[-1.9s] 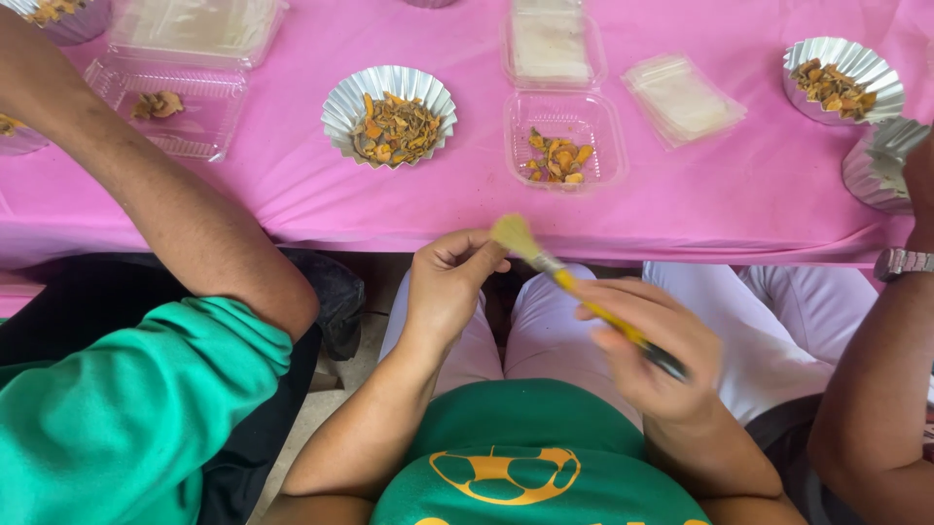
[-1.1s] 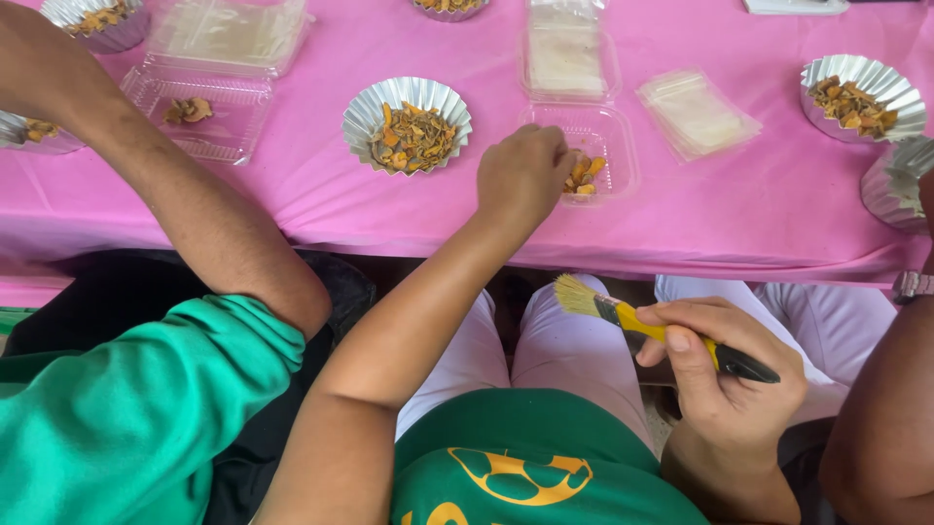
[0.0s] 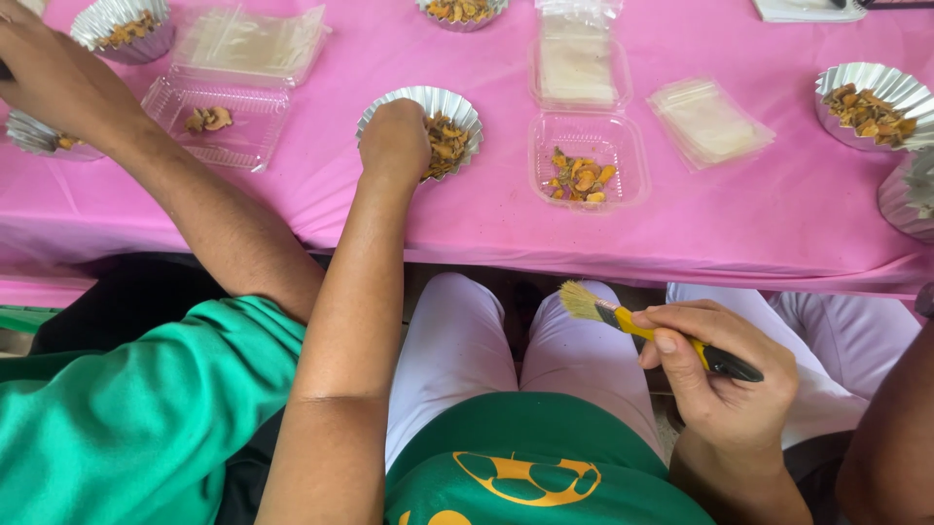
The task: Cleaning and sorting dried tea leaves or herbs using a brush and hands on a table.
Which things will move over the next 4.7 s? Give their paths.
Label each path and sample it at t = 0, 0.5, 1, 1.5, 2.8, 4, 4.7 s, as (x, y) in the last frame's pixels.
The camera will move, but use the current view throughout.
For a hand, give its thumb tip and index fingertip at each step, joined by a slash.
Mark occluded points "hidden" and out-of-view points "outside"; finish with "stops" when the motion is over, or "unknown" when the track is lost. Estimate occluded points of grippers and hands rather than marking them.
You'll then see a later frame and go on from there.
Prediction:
yellow paintbrush with black tip: (657, 331) (653, 331) (626, 294) (645, 302) (584, 311) (657, 323) (670, 341)
thin dried herb sliver: hidden (436, 107) (515, 214) (532, 273) (572, 285) hidden (543, 262)
left hand: (403, 144)/(416, 146) (418, 127)/(421, 142) (511, 231)/(516, 237) (529, 275)/(534, 280) (562, 288)/(565, 278) (540, 277)/(544, 287) (539, 271)/(551, 258)
right hand: (660, 324)/(643, 317) (659, 322)/(644, 317) (652, 313)/(637, 294) (678, 308)/(660, 294) (589, 280)/(579, 275) (690, 342)/(690, 311) (705, 360)/(705, 323)

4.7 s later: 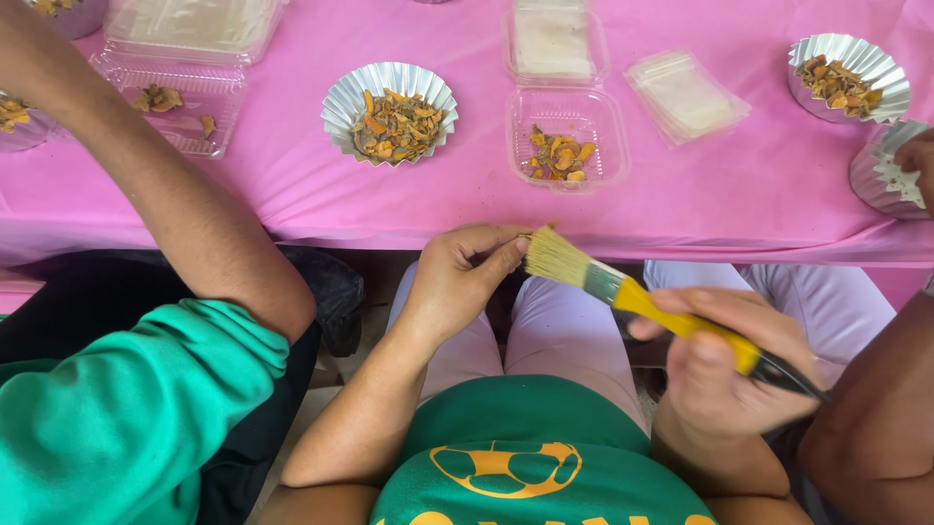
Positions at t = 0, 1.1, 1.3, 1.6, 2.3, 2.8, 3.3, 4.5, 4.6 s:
yellow paintbrush with black tip: (664, 311) (582, 292) (581, 297) (640, 276) (627, 291) (671, 286) (656, 287) (641, 262) (625, 271)
thin dried herb sliver: (528, 236) (568, 261) (565, 261) (539, 234) (538, 177) hidden hidden hidden hidden
left hand: (524, 245)/(536, 232) (559, 273)/(564, 255) (563, 275)/(565, 253) (534, 244)/(538, 238) (533, 195)/(534, 200) (493, 110)/(508, 116) (400, 108)/(420, 109) (499, 182)/(508, 186) (503, 188)/(512, 193)
right hand: (702, 328)/(698, 290) (580, 262)/(579, 252) (577, 268)/(574, 258) (662, 270)/(651, 257) (636, 276)/(619, 277) (688, 271)/(677, 270) (672, 272)/(657, 271) (659, 296)/(651, 272) (652, 305)/(643, 281)

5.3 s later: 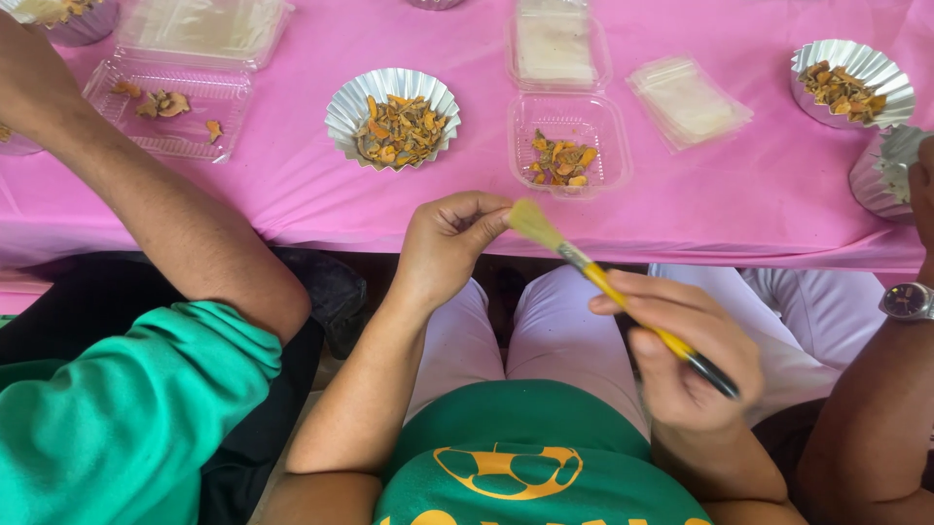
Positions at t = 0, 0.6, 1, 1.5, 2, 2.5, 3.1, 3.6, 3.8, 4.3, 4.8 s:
yellow paintbrush with black tip: (616, 293) (564, 285) (587, 267) (585, 268) (594, 269) (670, 282) (685, 297) (627, 306) (616, 311) (683, 321) (666, 306)
curved dried herb strip: (531, 228) (548, 249) (564, 244) (572, 242) (580, 235) (542, 237) (555, 248) (586, 257) (575, 260) (540, 242) (531, 237)
left hand: (510, 210)/(519, 207) (546, 238)/(549, 236) (573, 260)/(575, 236) (580, 258)/(584, 231) (568, 248)/(570, 241) (532, 245)/(536, 244) (545, 265)/(547, 268) (564, 268)/(570, 247) (573, 264)/(571, 248) (533, 235)/(539, 249) (522, 229)/(529, 235)
right hand: (641, 318)/(628, 298) (553, 269)/(555, 254) (573, 254)/(578, 248) (576, 253)/(589, 242) (582, 249)/(585, 236) (675, 320)/(694, 296) (673, 284)/(666, 270) (598, 270)/(591, 254) (581, 277)/(574, 263) (735, 332)/(683, 283) (698, 323)/(696, 306)

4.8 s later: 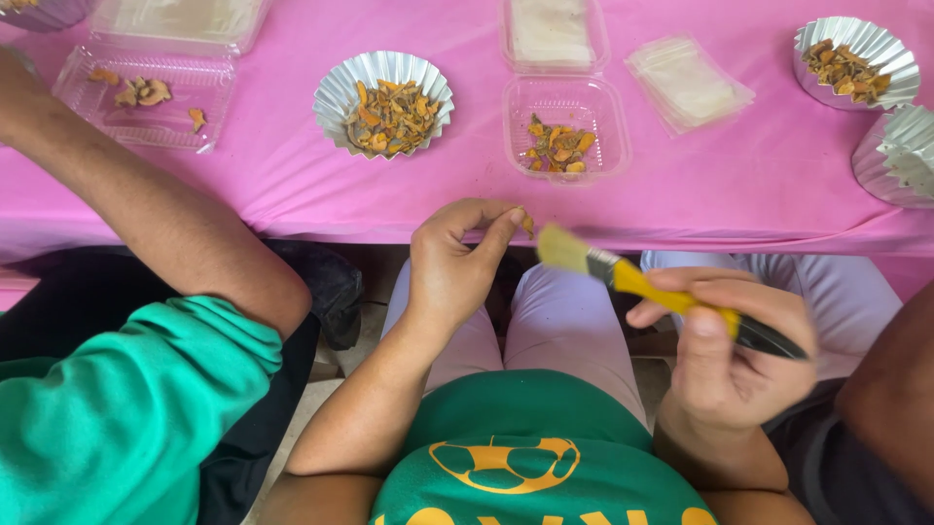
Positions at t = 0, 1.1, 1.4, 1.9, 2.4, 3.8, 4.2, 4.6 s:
yellow paintbrush with black tip: (664, 293) (593, 273) (590, 262) (587, 258) (666, 313) (720, 265) (711, 269) (705, 271)
curved dried herb strip: (525, 223) (568, 272) (581, 260) (585, 241) hidden hidden hidden hidden
left hand: (516, 214)/(523, 221) (570, 258)/(579, 252) (577, 265)/(580, 250) (571, 244)/(568, 231) (525, 220)/(532, 219) (383, 59)/(361, 62) (403, 114)/(395, 119) (393, 85)/(385, 111)
right hand: (698, 310)/(695, 293) (573, 267)/(567, 250) (603, 249)/(609, 236) (597, 245)/(610, 234) (710, 366)/(714, 343) (743, 287)/(749, 271) (736, 286)/(740, 276) (727, 286)/(733, 276)

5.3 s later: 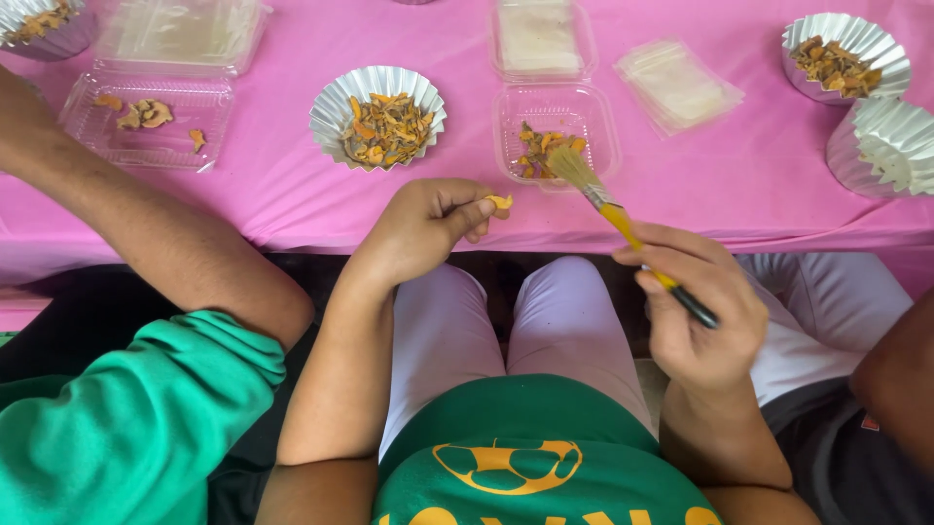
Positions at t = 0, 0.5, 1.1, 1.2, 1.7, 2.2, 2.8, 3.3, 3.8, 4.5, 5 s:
yellow paintbrush with black tip: (628, 233) (589, 277) (605, 282) (610, 284) (606, 288) (656, 314) (642, 297) (663, 299) (638, 286) (651, 301) (644, 288)
round orange dried herb slice: (499, 201) (522, 226) (554, 261) (551, 263) (561, 244) (542, 237) (534, 234) (535, 234) (534, 233) (531, 232) hidden
left hand: (491, 203)/(501, 217) (489, 217)/(505, 221) (548, 263)/(569, 258) (552, 264)/(573, 254) (571, 260)/(575, 231) (540, 238)/(554, 234) (528, 240)/(549, 241) (529, 235)/(541, 249) (528, 240)/(543, 252) (528, 234)/(541, 230) (529, 229)/(547, 221)
right hand: (642, 272)/(639, 265) (611, 314)/(613, 295) (566, 271)/(564, 249) (564, 268)/(564, 255) (570, 247)/(566, 243) (669, 297)/(635, 258) (663, 344)/(673, 305) (692, 349)/(689, 310) (666, 322)/(665, 298) (668, 299)/(661, 293) (684, 306)/(670, 286)

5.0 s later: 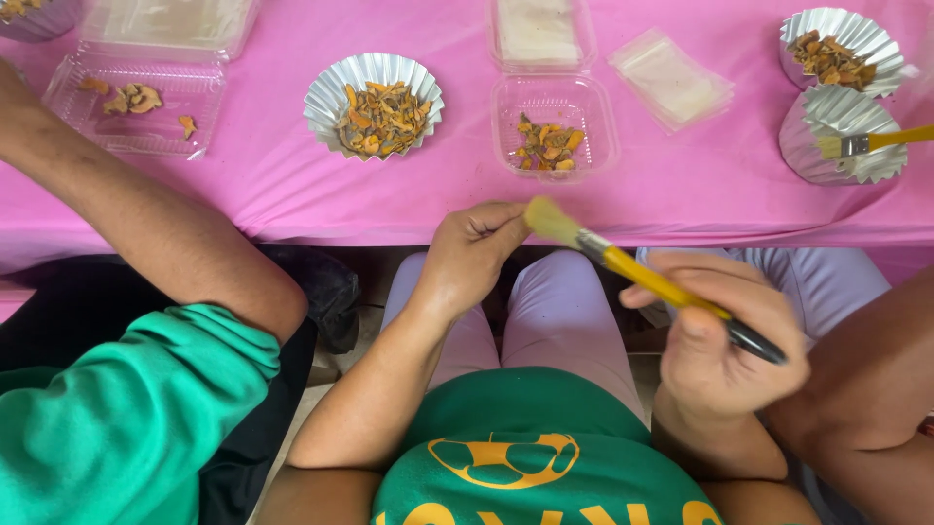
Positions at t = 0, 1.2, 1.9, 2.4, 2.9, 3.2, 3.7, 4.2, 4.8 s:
yellow paintbrush with black tip: (647, 279) (705, 285) (688, 285) (693, 285) (696, 287) (688, 287) (669, 259) (561, 227) (590, 237)
small dried herb bit: hidden hidden hidden hidden hidden hidden (392, 98) (485, 173) (492, 178)
left hand: (528, 219)/(546, 212) (531, 132)/(542, 137) (350, 104)/(374, 104) (352, 106)/(388, 105) (385, 102)/(389, 104) (358, 85)/(383, 77) (382, 96)/(385, 80) (483, 174)/(479, 141) (496, 183)/(485, 143)
right hand: (687, 297)/(672, 277) (755, 270)/(723, 279) (728, 271)/(708, 275) (729, 271)/(708, 278) (735, 275)/(712, 277) (725, 274)/(704, 277) (705, 266)/(692, 251) (574, 239)/(573, 231) (609, 259)/(604, 243)

